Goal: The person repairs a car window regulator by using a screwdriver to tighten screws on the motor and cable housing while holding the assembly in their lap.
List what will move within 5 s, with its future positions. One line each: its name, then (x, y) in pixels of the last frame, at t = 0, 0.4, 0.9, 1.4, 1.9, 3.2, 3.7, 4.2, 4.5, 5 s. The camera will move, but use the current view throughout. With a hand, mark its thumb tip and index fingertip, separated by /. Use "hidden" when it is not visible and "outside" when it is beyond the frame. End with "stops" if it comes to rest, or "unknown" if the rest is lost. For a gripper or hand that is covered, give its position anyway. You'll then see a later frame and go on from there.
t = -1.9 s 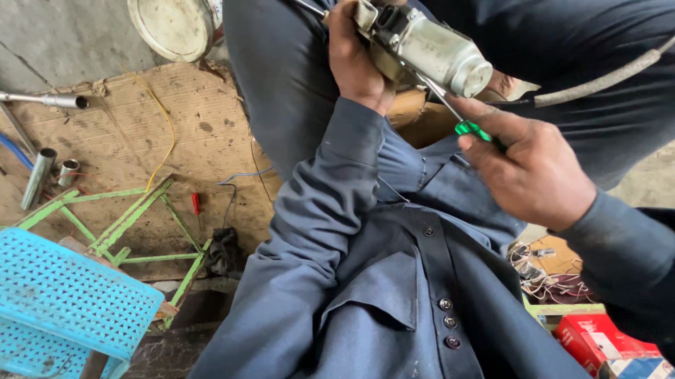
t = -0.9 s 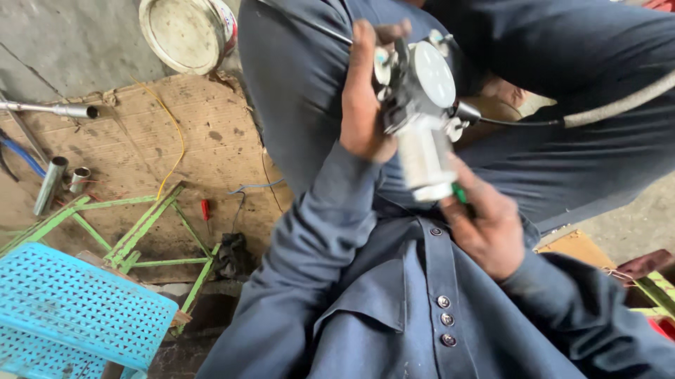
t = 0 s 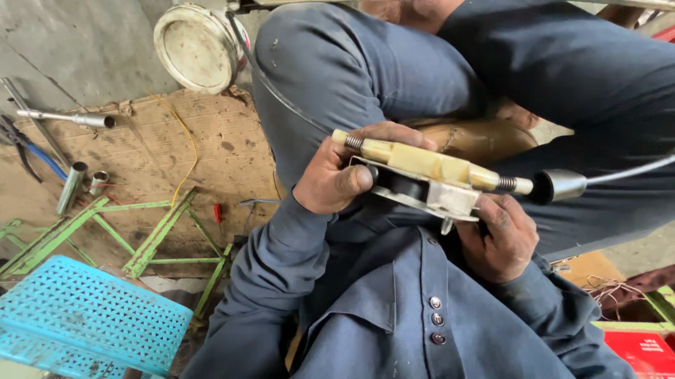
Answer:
car window regulator with motor and cables: (420, 181) (411, 164) (396, 172) (382, 162) (359, 170) (378, 157) (420, 160) (383, 146) (368, 146) (358, 154)
green-handled screwdriver: (466, 225) (464, 218) (466, 206) (473, 200) (452, 234) (446, 236) (467, 225) (451, 214) stops
left hand: (364, 177)/(414, 147) (329, 118)/(396, 122) (330, 121)/(391, 123) (348, 166)/(373, 120) (315, 164)/(374, 127) (344, 188)/(374, 147) (384, 196)/(416, 160) (350, 173)/(396, 142) (328, 168)/(381, 135) (302, 168)/(377, 130)
right hand: (462, 207)/(471, 197) (461, 212)/(469, 187) (462, 210)/(473, 181) (460, 204)/(471, 170) (458, 257)/(465, 216) (447, 244)/(454, 216) (466, 228)/(473, 205) (457, 226)/(451, 191) (452, 235)/(450, 201) (440, 232)/(454, 197)

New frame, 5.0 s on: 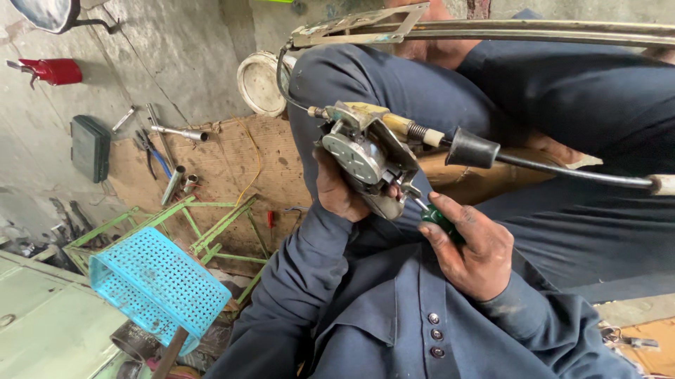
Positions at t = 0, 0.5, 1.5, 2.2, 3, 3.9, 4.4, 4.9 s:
car window regulator with motor and cables: (359, 151) (357, 149) (359, 148) (374, 148) (369, 157) (604, 154) (507, 146) (534, 103)
green-handled screwdriver: (429, 213) (432, 213) (427, 214) (435, 215) (429, 216) (563, 236) (487, 229) (523, 212)
left hand: (310, 154)/(379, 134) (319, 156)/(373, 133) (313, 154)/(386, 129) (323, 148)/(381, 132) (318, 146)/(369, 129) (545, 124)/(617, 121) (437, 144)/(498, 149) (329, 183)/(332, 170)
right hand: (421, 226)/(435, 194) (427, 225)/(437, 198) (430, 225)/(429, 199) (441, 224)/(444, 196) (432, 230)/(428, 205) (554, 191)/(572, 169) (511, 204)/(517, 181) (557, 142)/(538, 148)

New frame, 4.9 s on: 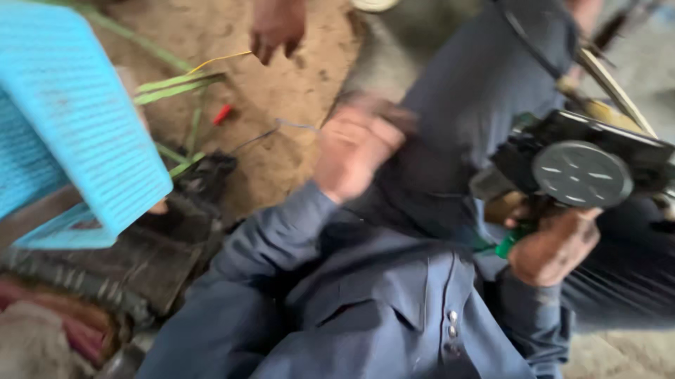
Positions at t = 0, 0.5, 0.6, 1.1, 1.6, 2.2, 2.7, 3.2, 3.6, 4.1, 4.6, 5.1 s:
car window regulator with motor and cables: (582, 168) (537, 158) (543, 159) (541, 156) (536, 151) (515, 166) (531, 179) (544, 186) (542, 188) (540, 189) (508, 178) (491, 171)
green-handled screwdriver: (512, 241) (490, 230) (505, 226) (513, 228) (518, 245) (505, 254) (516, 249) (529, 254) (530, 256) (532, 258) (511, 248) (504, 238)
red-handled screwdriver: (218, 120) (253, 113) (260, 112) (291, 105) (496, 168) (494, 197) (501, 208) (508, 219) (471, 208) (425, 217) (413, 304) (568, 261)
left hand: (370, 127)/(371, 113) (211, 126)/(201, 127) (213, 123)/(205, 126) (287, 93)/(288, 80) (491, 168)/(500, 135) (488, 157)/(491, 148) (498, 165)/(498, 164) (515, 174)/(515, 171) (513, 176)/(516, 169) (513, 176)/(510, 174) (488, 171)/(488, 161) (481, 169)/(484, 148)
right hand: (586, 207)/(550, 200) (548, 203)/(515, 192) (561, 198)/(516, 188) (565, 193)/(526, 175) (563, 191)/(518, 186) (540, 212)/(507, 199) (594, 256)/(557, 203) (415, 263)/(422, 232) (414, 241)/(416, 207) (390, 275)/(392, 256) (416, 323)/(425, 292) (540, 269)/(557, 252)

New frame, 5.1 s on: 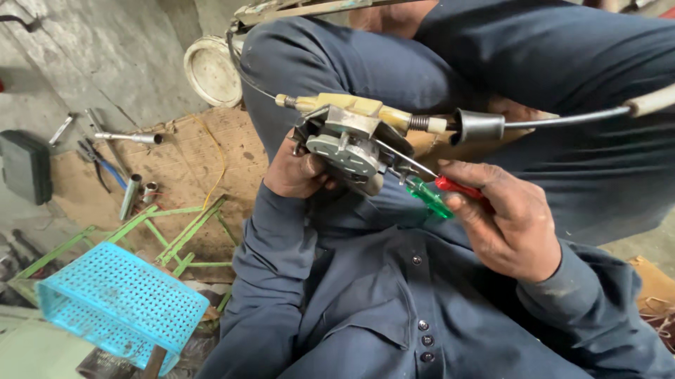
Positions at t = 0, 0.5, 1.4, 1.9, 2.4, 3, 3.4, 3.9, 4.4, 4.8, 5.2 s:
car window regulator with motor and cables: (348, 142) (331, 154) (339, 154) (351, 160) (353, 158) (347, 158) (356, 157) (371, 156) (362, 149) (359, 145) (360, 143)
green-handled screwdriver: (413, 184) (411, 184) (414, 170) (416, 182) (411, 179) (413, 190) (415, 197) (423, 192) (415, 187) (421, 183) (420, 175)
red-handled screwdriver: (441, 182) (428, 172) (433, 172) (432, 185) (431, 171) (409, 167) (408, 166) (426, 175) (438, 185) (429, 175) (420, 157)
left hand: (312, 162)/(343, 122) (319, 158)/(327, 124) (319, 176)/(346, 127) (298, 151)/(348, 121) (303, 159)/(352, 122) (300, 156)/(346, 126) (305, 153)/(355, 126) (306, 136)/(361, 132) (297, 132)/(365, 125) (296, 131)/(360, 123) (299, 127)/(360, 120)
right hand: (448, 197)/(451, 171) (438, 183)/(439, 166) (430, 184)/(448, 177) (425, 193)/(437, 178) (428, 174)/(433, 157) (417, 179)/(413, 161) (426, 180)/(413, 167) (436, 187)/(427, 164) (438, 196)/(446, 181) (466, 181)/(437, 128) (458, 158)/(445, 131)

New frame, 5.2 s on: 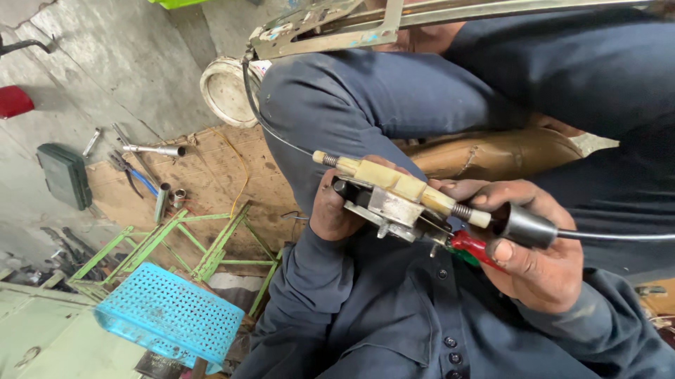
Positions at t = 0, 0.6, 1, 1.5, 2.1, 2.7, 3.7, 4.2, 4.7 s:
car window regulator with motor and cables: (390, 205) (391, 211) (400, 211) (401, 216) (410, 211) (407, 211) (387, 196) (386, 217) (378, 223)
green-handled screwdriver: (456, 247) (454, 252) (453, 255) (455, 274) (456, 250) (470, 248) (440, 299) (463, 272) hidden
red-handled screwdriver: (458, 239) (450, 252) (458, 249) (451, 263) (471, 247) (479, 242) (460, 234) (455, 254) (445, 261)
left hand: (326, 198)/(390, 171) (326, 192)/(391, 169) (336, 203)/(392, 172) (338, 197)/(393, 168) (344, 191)/(403, 155) (321, 185)/(380, 171) (336, 168)/(371, 156) (329, 182)/(386, 174) (325, 186)/(383, 184)
right hand: (500, 250)/(487, 210) (512, 261)/(498, 193) (478, 274)/(492, 245) (465, 295)/(492, 258) (461, 272)/(467, 230) (481, 269)/(473, 257) (447, 309)/(429, 271) (471, 279)/(459, 260) (485, 258)/(458, 219)

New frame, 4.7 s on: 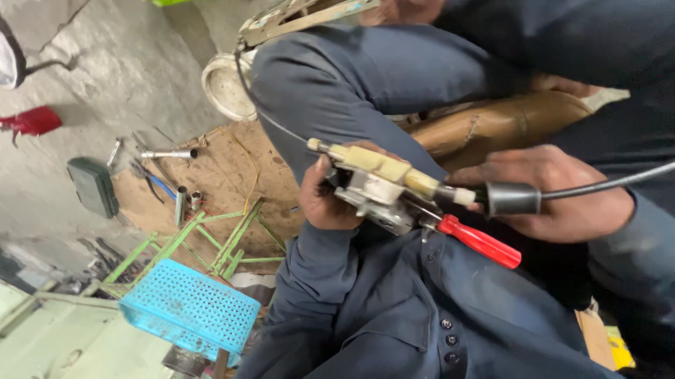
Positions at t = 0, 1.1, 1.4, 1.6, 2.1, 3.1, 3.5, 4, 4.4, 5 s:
car window regulator with motor and cables: (376, 194) (404, 194) (398, 189) (402, 189) (399, 189) (382, 186) (369, 149) (374, 137) (375, 142) (369, 145)
green-handled screwdriver: hidden (559, 235) (549, 222) (555, 234) (544, 235) (547, 289) (520, 287) (526, 255) (514, 244) (510, 211)
red-handled screwdriver: (446, 224) (472, 221) (468, 214) (471, 215) (468, 220) (467, 213) (488, 161) (549, 160) (618, 160) (497, 139)
left hand: (319, 162)/(377, 155) (336, 179)/(390, 144) (337, 183)/(391, 147) (334, 176)/(395, 145) (335, 174)/(394, 146) (314, 155)/(364, 137) (276, 151)/(372, 122) (290, 121)/(361, 114) (292, 129)/(355, 118) (288, 147)/(352, 128)
right hand: (489, 219)/(457, 181) (567, 248)/(560, 211) (550, 245)/(575, 220) (561, 259)/(562, 239) (555, 257)/(547, 215) (564, 318)/(550, 271) (538, 333)/(548, 286) (537, 310)/(556, 249) (537, 296)/(546, 240) (532, 252)/(529, 196)

